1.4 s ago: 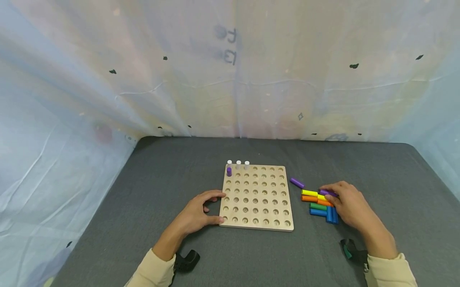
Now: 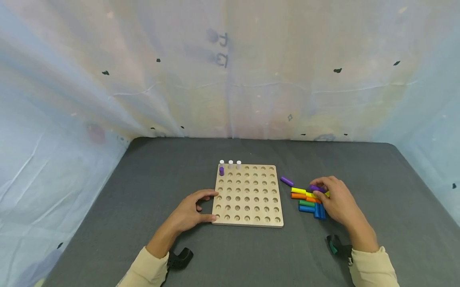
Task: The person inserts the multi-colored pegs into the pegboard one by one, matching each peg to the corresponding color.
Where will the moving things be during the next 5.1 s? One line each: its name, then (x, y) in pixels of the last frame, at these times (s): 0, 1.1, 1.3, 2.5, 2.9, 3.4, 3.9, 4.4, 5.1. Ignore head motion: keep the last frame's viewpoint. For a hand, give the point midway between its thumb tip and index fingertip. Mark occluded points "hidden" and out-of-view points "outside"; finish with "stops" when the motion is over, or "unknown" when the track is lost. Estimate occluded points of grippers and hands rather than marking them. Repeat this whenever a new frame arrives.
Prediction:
purple peg: (316, 189) (315, 186) (314, 185) (285, 185) (265, 179) (242, 173) (231, 171) stops
right hand: (311, 190) (310, 188) (309, 188) (281, 188) (261, 182) (237, 176) (226, 174) (228, 173) (242, 181)

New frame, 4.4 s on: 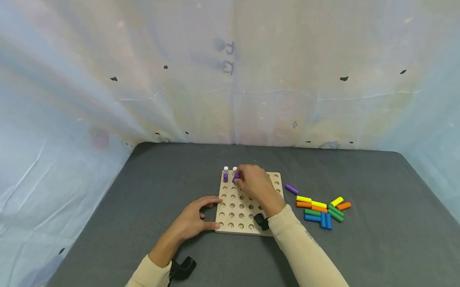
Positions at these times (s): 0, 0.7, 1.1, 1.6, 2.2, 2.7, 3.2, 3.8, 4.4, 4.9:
right hand: (232, 179) (246, 187) (258, 199) (283, 191) (285, 192) (284, 196) (287, 197) (291, 193) stops

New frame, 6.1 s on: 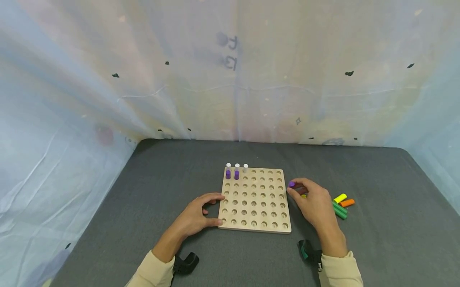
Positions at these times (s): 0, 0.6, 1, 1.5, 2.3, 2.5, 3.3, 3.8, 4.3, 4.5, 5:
purple peg: (292, 185) (269, 176) (255, 173) (247, 174) stops
right hand: (288, 187) (265, 180) (250, 178) (242, 177) (248, 175) (259, 177) (298, 200) (304, 199) stops

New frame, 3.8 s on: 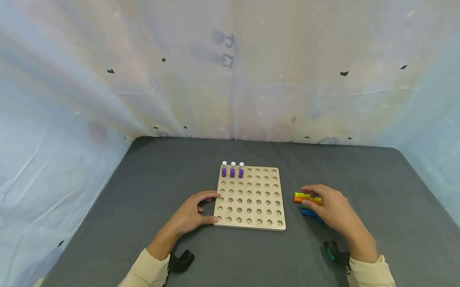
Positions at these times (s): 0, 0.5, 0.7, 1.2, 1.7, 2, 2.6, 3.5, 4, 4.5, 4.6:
yellow peg: (302, 195) (302, 195) (302, 194) (301, 195) (302, 196) (302, 196) (302, 193) (301, 189) (301, 189) (292, 188) (285, 186)
right hand: (299, 198) (299, 197) (299, 196) (299, 197) (298, 198) (298, 197) (297, 194) (298, 192) (299, 190) (289, 190) (282, 189)

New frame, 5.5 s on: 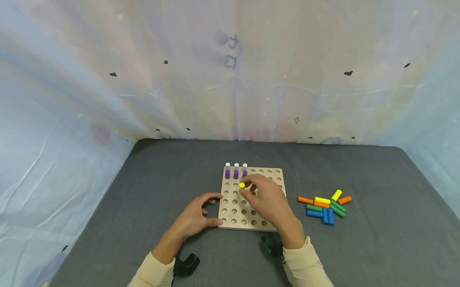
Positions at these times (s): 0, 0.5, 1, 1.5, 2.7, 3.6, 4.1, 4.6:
yellow peg: (242, 186) (230, 179) (226, 181) stops
right hand: (238, 189) (226, 182) (222, 183) (223, 181) (223, 183) (285, 187) (306, 189) (312, 196)

